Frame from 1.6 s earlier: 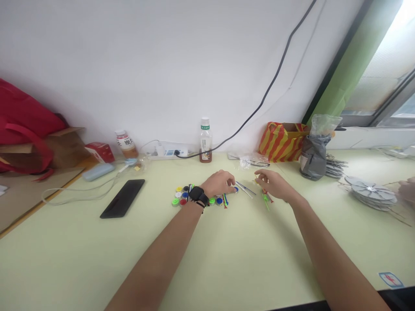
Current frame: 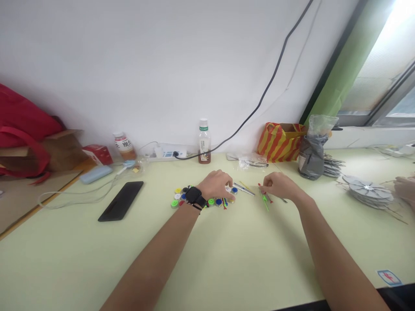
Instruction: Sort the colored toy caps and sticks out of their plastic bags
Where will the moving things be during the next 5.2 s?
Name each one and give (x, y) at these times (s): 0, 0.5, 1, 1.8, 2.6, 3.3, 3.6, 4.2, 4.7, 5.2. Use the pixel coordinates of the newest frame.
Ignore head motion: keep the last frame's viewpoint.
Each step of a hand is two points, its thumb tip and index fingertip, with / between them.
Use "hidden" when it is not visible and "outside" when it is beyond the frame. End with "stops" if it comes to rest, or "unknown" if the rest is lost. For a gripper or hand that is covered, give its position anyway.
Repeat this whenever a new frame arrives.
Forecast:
red plastic stick: (265, 193) (262, 188) (257, 177) (245, 180) (248, 185) (249, 195) stops
red toy cap: hidden hidden (257, 176) (240, 176) (241, 197) (237, 195) stops
green plastic stick: (265, 203) (265, 203) (265, 203) (265, 203) (265, 203) (265, 203) (267, 202) (246, 179) (248, 183) (248, 186)
green toy cap: (264, 199) (264, 199) (264, 199) (264, 199) (264, 199) (264, 199) (265, 197) (244, 176) (243, 181) (242, 206)
left hand: (235, 200)/(232, 189) (233, 199)/(231, 192) (239, 189)/(238, 180) (244, 182)/(246, 178) (245, 205)/(245, 199) (236, 199)/(236, 188) (234, 199)/(233, 189) (245, 182)/(247, 177) (242, 188)/(242, 185) (243, 214)/(244, 212)
right hand: (262, 188)/(267, 191) (264, 188)/(264, 186) (254, 176)/(259, 179) (246, 181)/(244, 179) (247, 187)/(246, 185) (256, 185)/(261, 186) (263, 199)/(266, 197) (243, 178)/(239, 176) (247, 183)/(243, 181) (254, 188)/(251, 187)

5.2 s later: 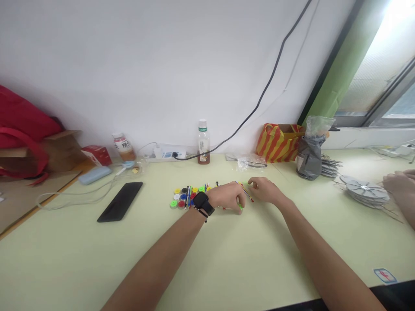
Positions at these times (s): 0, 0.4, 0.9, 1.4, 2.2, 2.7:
green toy cap: (241, 206) (235, 203) (229, 200) (229, 200) hidden hidden
black plastic stick: hidden (274, 193) (250, 173) (244, 177) (250, 177) (251, 181)
black toy cap: hidden (273, 191) (251, 173) (243, 174) (247, 201) (240, 204)
left hand: (242, 213)/(243, 212) (234, 206)/(237, 200) (246, 184)/(246, 175) (244, 180)/(249, 176) (250, 208)/(252, 207) (244, 205)/(243, 193)
right hand: (252, 188)/(250, 187) (269, 190)/(272, 187) (256, 166)/(254, 168) (244, 177)/(246, 178) (253, 180)/(247, 182) (257, 184)/(254, 187)

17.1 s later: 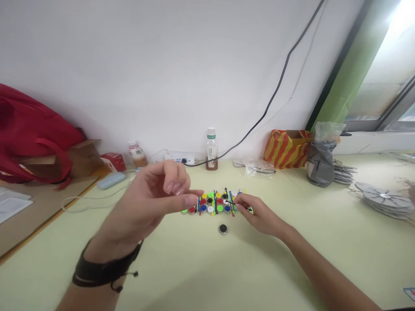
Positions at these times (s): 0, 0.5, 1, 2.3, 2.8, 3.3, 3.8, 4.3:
black plastic stick: (233, 203) (236, 205) (235, 205) (216, 222) (215, 220) (216, 221) (226, 218) (221, 222)
black toy cap: (223, 229) (223, 229) (223, 229) (219, 217) (217, 216) (218, 219) (221, 221) (219, 214)
left hand: (197, 204)/(164, 199) (212, 227)/(166, 229) (202, 205)/(191, 206) (224, 230)/(223, 214) (221, 223)/(220, 213) (220, 224)/(223, 217) (223, 227)/(225, 220) (218, 218)/(217, 210)
right hand: (238, 205)/(238, 211) (237, 207)/(239, 213) (237, 208)/(238, 213) (229, 214)/(233, 213) (228, 216)/(230, 216) (227, 217)/(229, 216) (229, 214)/(229, 213) (230, 215)/(226, 212)

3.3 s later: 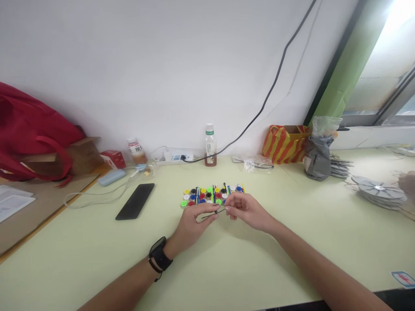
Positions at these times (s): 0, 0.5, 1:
black plastic stick: (213, 213) (223, 210) (218, 215)
left hand: (218, 216)/(221, 210) (220, 219)/(222, 213) (216, 210)/(214, 204)

